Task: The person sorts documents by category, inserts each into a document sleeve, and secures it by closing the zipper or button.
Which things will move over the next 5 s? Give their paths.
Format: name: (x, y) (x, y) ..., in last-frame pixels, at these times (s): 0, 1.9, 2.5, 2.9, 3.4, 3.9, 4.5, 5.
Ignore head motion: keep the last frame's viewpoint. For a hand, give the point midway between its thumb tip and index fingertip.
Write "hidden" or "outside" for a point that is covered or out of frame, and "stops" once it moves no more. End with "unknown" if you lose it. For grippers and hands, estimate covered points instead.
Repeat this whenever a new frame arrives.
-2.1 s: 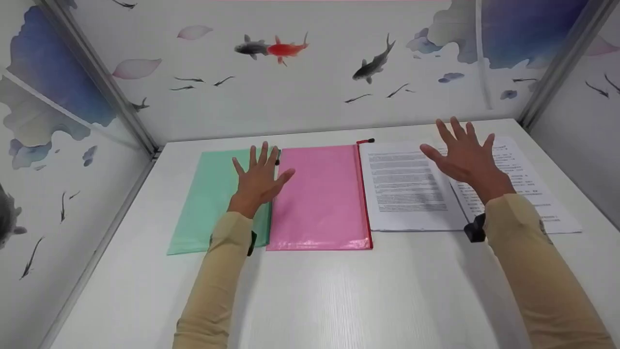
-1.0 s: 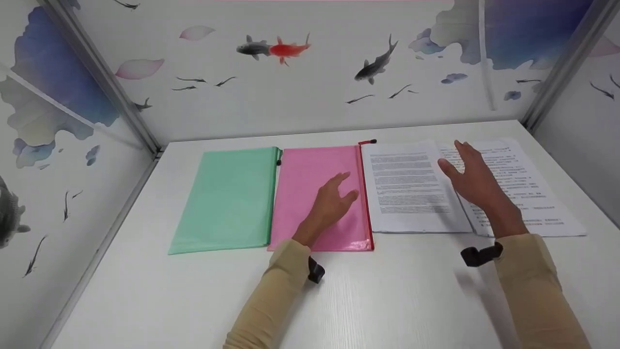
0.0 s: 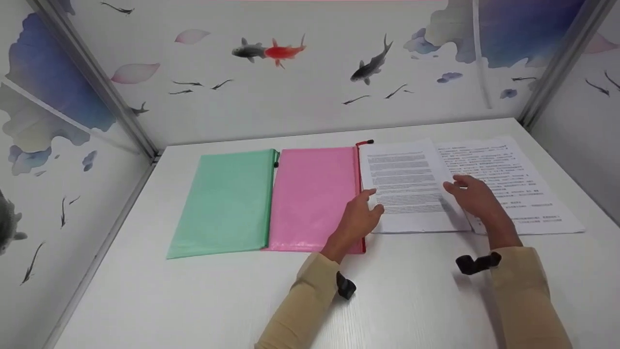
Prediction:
white document with dense small print: (409, 185) (408, 183) (412, 178) (413, 177) (415, 173) (422, 165) (426, 159) (428, 160)
left hand: (384, 197) (373, 199) (372, 196) (373, 195) (373, 191) (377, 187) (372, 187) (361, 194)
right hand: (453, 179) (455, 192) (456, 186) (458, 183) (461, 178) (468, 170) (473, 166) (475, 168)

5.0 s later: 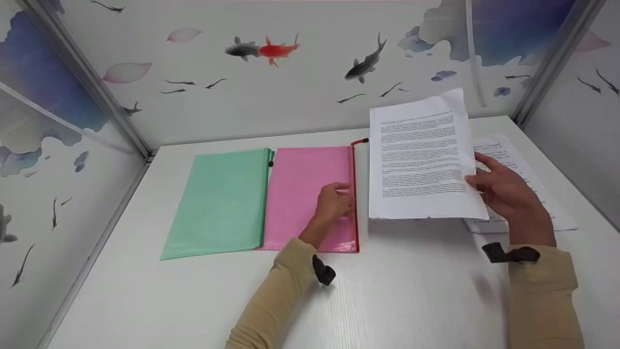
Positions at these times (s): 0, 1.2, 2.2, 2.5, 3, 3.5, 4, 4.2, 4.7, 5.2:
pink zipper document sleeve: (310, 199) (310, 199) (310, 198) (310, 198) (307, 195) (304, 193) (301, 190) stops
white document with dense small print: (422, 158) (425, 159) (423, 160) (423, 159) (420, 160) (414, 164) (406, 169) stops
left hand: (356, 192) (355, 201) (356, 202) (354, 201) (348, 194) (345, 189) (341, 183) stops
right hand: (469, 166) (472, 166) (471, 166) (470, 166) (468, 165) (462, 167) (453, 168) stops

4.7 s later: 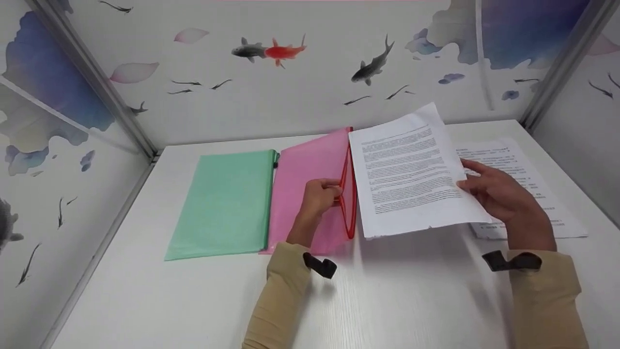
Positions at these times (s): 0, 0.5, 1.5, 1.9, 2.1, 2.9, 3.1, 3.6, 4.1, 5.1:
white document with dense small print: (410, 174) (409, 175) (409, 182) (410, 182) (408, 180) (400, 172) (398, 172) (395, 173) (388, 172) (380, 175)
right hand: (459, 173) (460, 172) (459, 177) (459, 177) (457, 176) (448, 172) (446, 173) (443, 170) (434, 168) (424, 171)

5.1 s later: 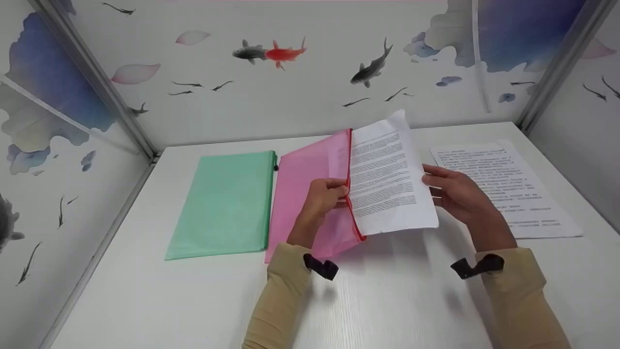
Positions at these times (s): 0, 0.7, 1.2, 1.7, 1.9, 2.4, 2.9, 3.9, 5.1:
white document with dense small print: (380, 176) (371, 179) (363, 182) (358, 181) (352, 180) (343, 176) (335, 174) (330, 173) (325, 179)
right hand: (423, 172) (412, 173) (401, 176) (390, 176) (384, 176) (373, 179) (368, 180) (358, 189) (368, 166)

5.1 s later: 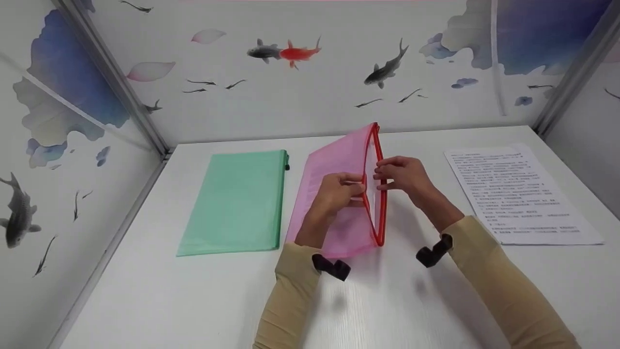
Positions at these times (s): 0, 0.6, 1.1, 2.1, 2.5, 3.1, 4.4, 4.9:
pink zipper document sleeve: (329, 186) (331, 186) (331, 188) (335, 193) (337, 198) stops
white document with dense small print: (338, 179) (336, 179) (336, 180) (335, 191) (335, 195) stops
left hand: (368, 184) (369, 182) (368, 182) (379, 195) (383, 207) (382, 221) (393, 158) (395, 164)
right hand: (382, 167) (381, 138) (380, 125) (379, 126) (377, 126) (378, 134) (380, 134) (384, 131)

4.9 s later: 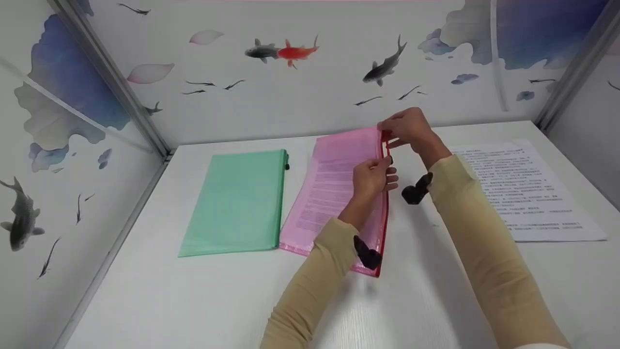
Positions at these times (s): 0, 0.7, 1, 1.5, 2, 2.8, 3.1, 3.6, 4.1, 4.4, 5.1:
pink zipper document sleeve: (341, 197) (343, 196) (345, 194) (344, 195) (347, 194) (355, 187) (356, 182) (365, 175) (371, 175) (374, 175) (379, 182)
white document with dense small print: (339, 195) (342, 194) (344, 192) (344, 193) (347, 192) (355, 186) (356, 182) (366, 174) (371, 175) (375, 175) (380, 182)
left hand: (395, 162) (397, 175) (398, 183) (388, 193) (394, 205) (392, 229) (391, 232) (392, 255) (390, 272) (389, 286) (374, 277)
right hand: (383, 129) (385, 126) (388, 123) (388, 123) (392, 122) (401, 112) (402, 107) (413, 97) (423, 94) (427, 92) (434, 108)

